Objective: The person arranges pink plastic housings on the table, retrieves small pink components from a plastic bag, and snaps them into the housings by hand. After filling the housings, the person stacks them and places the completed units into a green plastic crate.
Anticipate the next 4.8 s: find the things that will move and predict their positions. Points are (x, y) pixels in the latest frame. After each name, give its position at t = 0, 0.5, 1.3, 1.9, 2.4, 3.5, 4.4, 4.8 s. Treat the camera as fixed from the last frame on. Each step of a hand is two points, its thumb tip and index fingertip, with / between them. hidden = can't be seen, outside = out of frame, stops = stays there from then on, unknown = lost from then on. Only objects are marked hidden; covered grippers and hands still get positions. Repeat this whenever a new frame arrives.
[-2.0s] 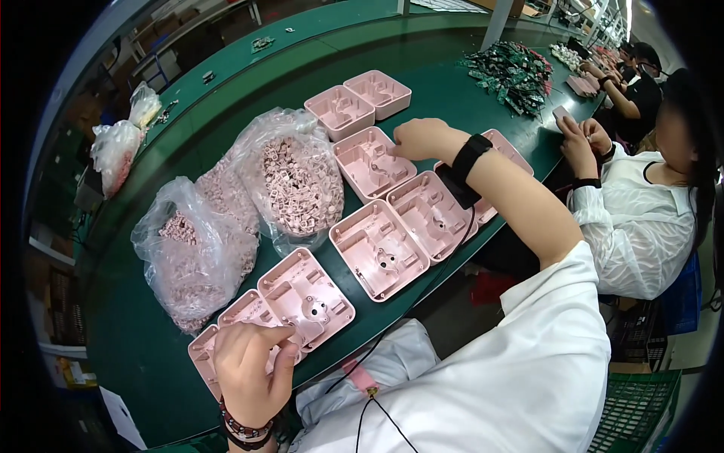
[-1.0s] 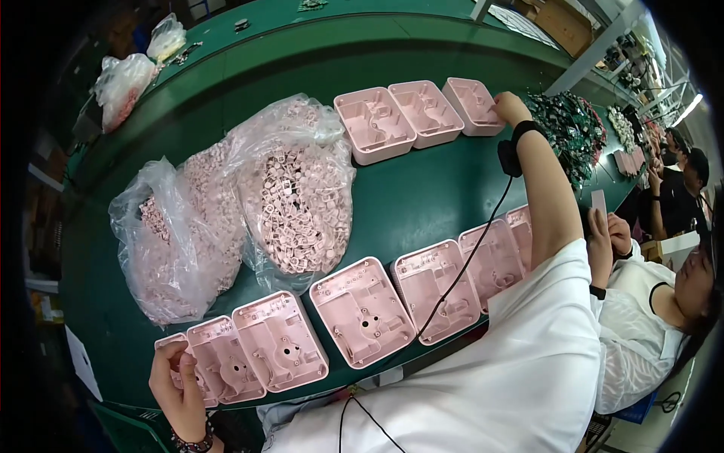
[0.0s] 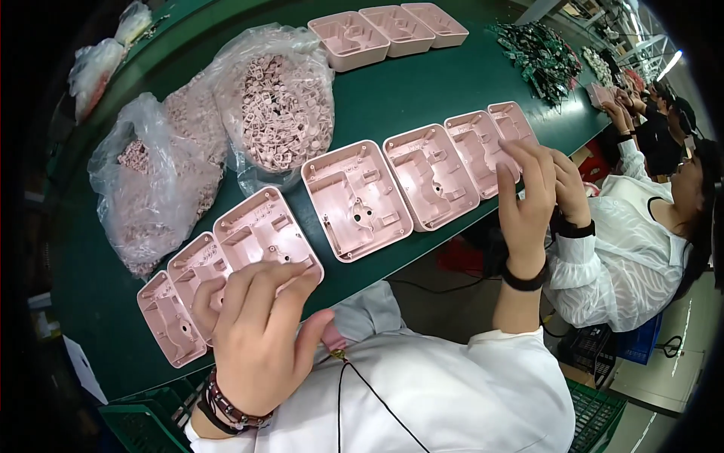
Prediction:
pink plastic housing: (171, 319) (171, 319) (171, 319) (174, 321) (172, 321) (233, 295) (422, 219) hidden
pink plastic housing: (201, 277) (201, 277) (201, 277) (225, 290) (219, 294) (268, 245) (435, 140) hidden
pink plastic housing: (266, 238) (266, 238) (266, 238) (257, 249) (394, 195) (393, 91) (393, 91) hidden
pink plastic housing: (356, 200) (355, 197) (455, 90) (450, 82) (450, 82) (450, 82) hidden hidden
pink plastic housing: (431, 177) (431, 173) (501, 82) (490, 77) (490, 77) (490, 77) hidden hidden
pink plastic housing: (480, 152) (477, 151) (524, 72) (514, 68) (514, 68) (514, 68) hidden hidden
left hand: (315, 311)/(302, 280) (336, 262)/(328, 228) (460, 139)/(451, 116) (166, 351)/(155, 344) (164, 340)/(157, 330) (233, 340)/(204, 306) (258, 316)/(251, 287) outside
right hand: (500, 165)/(509, 144) (502, 176)/(524, 159) (539, 75)/(536, 81) (311, 311)/(285, 300) (430, 246)/(419, 234) (288, 311)/(275, 270) (341, 237)/(332, 223) (228, 329)/(217, 319)

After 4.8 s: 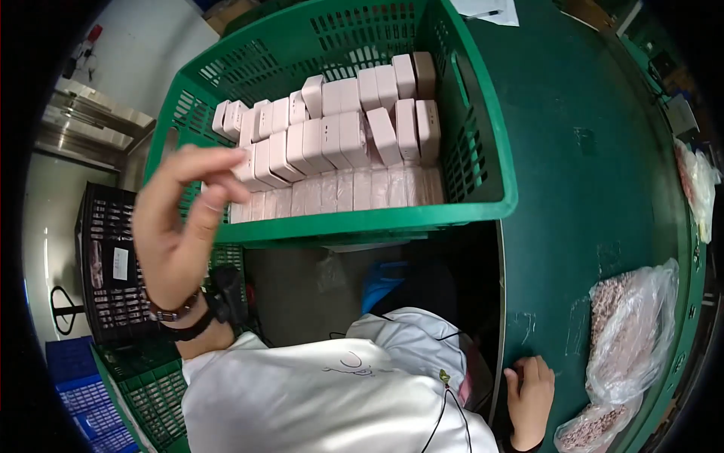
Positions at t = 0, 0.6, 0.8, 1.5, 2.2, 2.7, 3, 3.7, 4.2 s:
left hand: (219, 193)/(234, 154) (275, 71)/(286, 75) (246, 67)/(260, 68) (254, 100)/(260, 104) (333, 102)/(335, 98) (398, 116)/(406, 96) (388, 143)/(402, 104) (416, 187)/(417, 141) (402, 174)/(403, 125)
right hand: (511, 371)/(520, 356) (571, 185)/(559, 190) (571, 181)/(556, 188) (539, 176)/(529, 183) (534, 165)/(523, 163) (551, 183)/(541, 182) (540, 181)/(530, 182) stops

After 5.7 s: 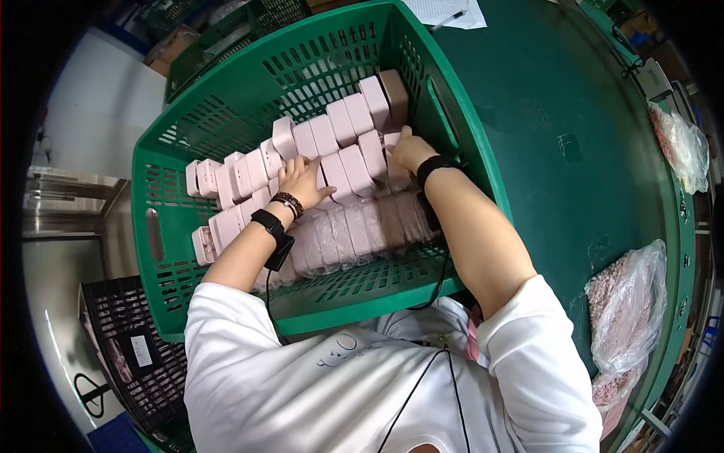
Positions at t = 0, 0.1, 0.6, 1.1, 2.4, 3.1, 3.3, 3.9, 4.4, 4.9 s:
pink plastic housing: (318, 181) (330, 172) (340, 174) (349, 177) (635, 412) (577, 351) (575, 348) (573, 346) (569, 310) (578, 286)
pink plastic housing: (336, 177) (349, 172) (377, 170) (371, 172) (637, 420) (572, 367) (572, 365) (570, 368) stops
pink plastic housing: (356, 169) (368, 164) (389, 149) (390, 158) (653, 386) (566, 386) (567, 386) (570, 396) (570, 396) (568, 379)
pink plastic housing: (373, 155) (387, 150) (399, 149) (409, 147) (649, 407) (571, 393) (573, 393) (555, 425) (573, 412) (573, 412)
left hand: (330, 190)/(315, 159) (344, 184)/(331, 150) (366, 178)/(358, 144) (361, 156)/(362, 167) (585, 393)/(623, 339) (528, 369)/(550, 338) (529, 366)/(551, 337) (529, 371)/(554, 348) (523, 326)/(544, 318) (529, 386)/(571, 380)
right hand: (382, 156)/(399, 135) (394, 153)/(407, 128) (384, 165)/(404, 127) (383, 162)/(414, 152) (604, 419)/(636, 428) (536, 410)/(561, 411) (544, 403)/(567, 408) (580, 420)/(586, 410) (557, 421)/(580, 409) (531, 388)/(569, 388)

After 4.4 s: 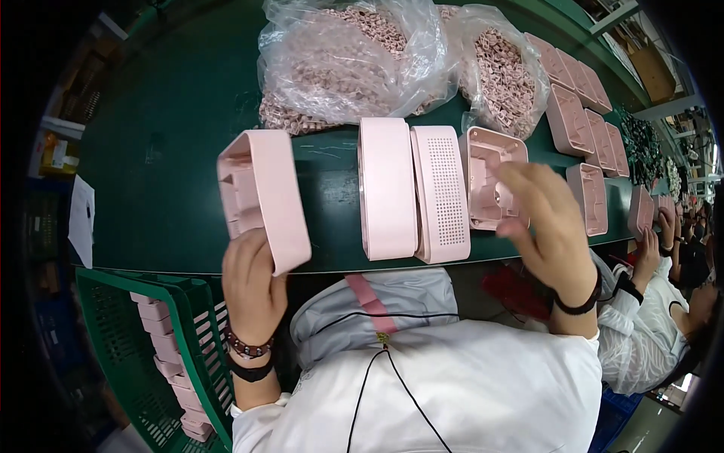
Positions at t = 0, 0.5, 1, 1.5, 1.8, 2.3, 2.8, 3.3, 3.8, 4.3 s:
pink plastic housing: (265, 198) (217, 200) (217, 200) (217, 200) (216, 199) (268, 181) (260, 200) stops
pink plastic housing: (387, 188) (387, 188) (324, 182) (328, 187) (328, 187) (351, 182) (330, 212) stops
pink plastic housing: (441, 194) (420, 181) (433, 181) (432, 183) (433, 188) (428, 185) (406, 225) stops
pink plastic housing: (494, 178) (494, 178) (494, 178) (494, 178) (505, 181) (499, 177) (514, 169) stops
pink plastic housing: hidden hidden hidden hidden hidden hidden (166, 423) (209, 357) (204, 353) (216, 371)
left hand: (287, 262)/(275, 236) (377, 275)/(378, 207) (327, 244)/(301, 208) (370, 261)/(386, 242) (199, 203)/(176, 183) (260, 197)/(229, 174) outside (192, 352)/(187, 367) (211, 335)/(197, 346) (194, 346)/(192, 351)
right hand: (497, 217)/(492, 167) (401, 258)/(414, 199) (406, 253)/(386, 202) (419, 252)/(409, 206) (524, 196)/(535, 170) (515, 191)/(531, 165) (310, 289)/(292, 284) (331, 282)/(316, 273) (339, 275)/(325, 269) (338, 308)/(320, 304)

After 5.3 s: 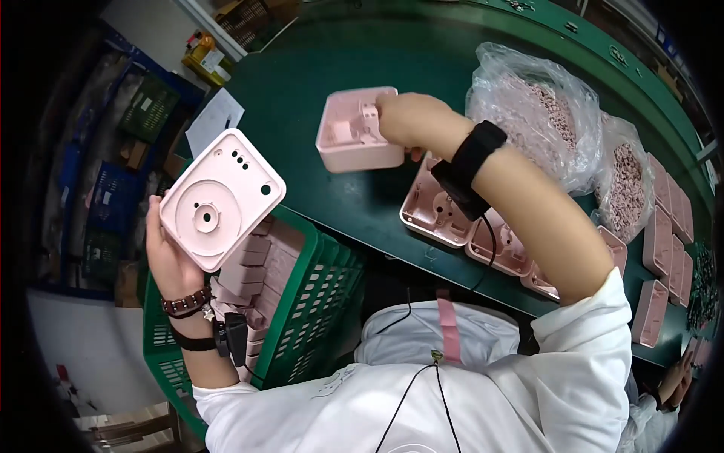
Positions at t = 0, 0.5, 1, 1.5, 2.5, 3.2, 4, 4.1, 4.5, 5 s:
pink plastic housing: (439, 206) (439, 206) (439, 206) (439, 206) (439, 206) (439, 206) (439, 206) (439, 206) (447, 190) (448, 191)
pink plastic housing: (498, 243) (498, 243) (498, 243) (498, 243) (498, 243) (498, 243) (498, 243) (498, 243) (508, 220) (506, 221)
pink plastic housing: (543, 281) (543, 281) (543, 281) (543, 281) (543, 281) (543, 281) (543, 281) (543, 281) (556, 250) (544, 252)
pink plastic housing: (611, 249) (611, 249) (611, 249) (611, 249) (611, 249) (611, 249) (611, 249) (611, 249) (602, 267) (595, 272)
pink plastic housing: (360, 129) (379, 166) (383, 170) (383, 170) (383, 170) (383, 170) (383, 170) (383, 170) (384, 161) (389, 162)
pink plastic housing: (223, 199) (285, 132) (317, 160) (328, 153) (328, 153) (328, 153) (328, 153) (328, 153) (330, 148) (334, 149)
pink plastic housing: hidden hidden hidden (258, 319) (197, 290) (487, 199) (634, 295) (633, 295) (628, 301) (627, 286)
pink plastic housing: hidden hidden hidden (254, 338) (215, 326) (226, 263) (292, 103) (286, 103) (263, 131) (268, 133)
left hand: (151, 202)/(169, 187) (307, 180)/(312, 167) (280, 178)/(287, 154) (245, 326)/(228, 328) (177, 296)/(190, 291) (409, 300)/(412, 176) (287, 116)/(277, 95) (284, 129)/(284, 107) (263, 154)/(265, 137) (275, 154)/(268, 148)
right hand: (390, 126)/(387, 109) (417, 165)/(425, 158) (343, 190)/(330, 165) (360, 195)/(325, 181) (502, 314)/(496, 300) (579, 278)/(581, 184) (656, 285)/(647, 279) (656, 285)/(647, 278) (634, 312)/(641, 298) (633, 295)/(642, 283)

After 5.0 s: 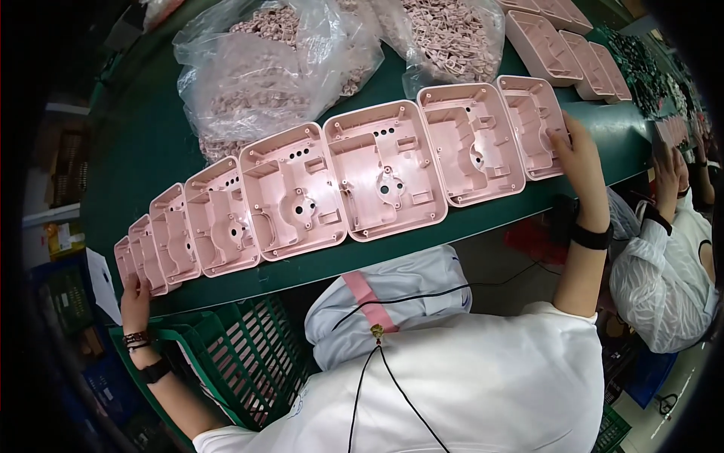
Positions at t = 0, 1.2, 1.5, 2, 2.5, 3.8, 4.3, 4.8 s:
handful of small pink components: hidden hidden (290, 11) outside (342, 155) (431, 203) (263, 173) (257, 159)
small pink component: hidden hidden hidden hidden hidden (451, 191) (520, 96) hidden
left hand: (139, 278)/(136, 274) (300, 35)/(294, 39) (287, 10)/(278, 4) outside (368, 171)/(375, 170) (451, 224)/(432, 191) (270, 170)/(277, 187) (258, 151)/(270, 167)
right hand: (552, 128)/(555, 108) (564, 138)/(556, 128) (561, 134)/(551, 126) (563, 135)/(553, 129) (471, 194)/(457, 100) (471, 214)/(468, 192) (539, 101)/(538, 93) (542, 105)/(533, 93)

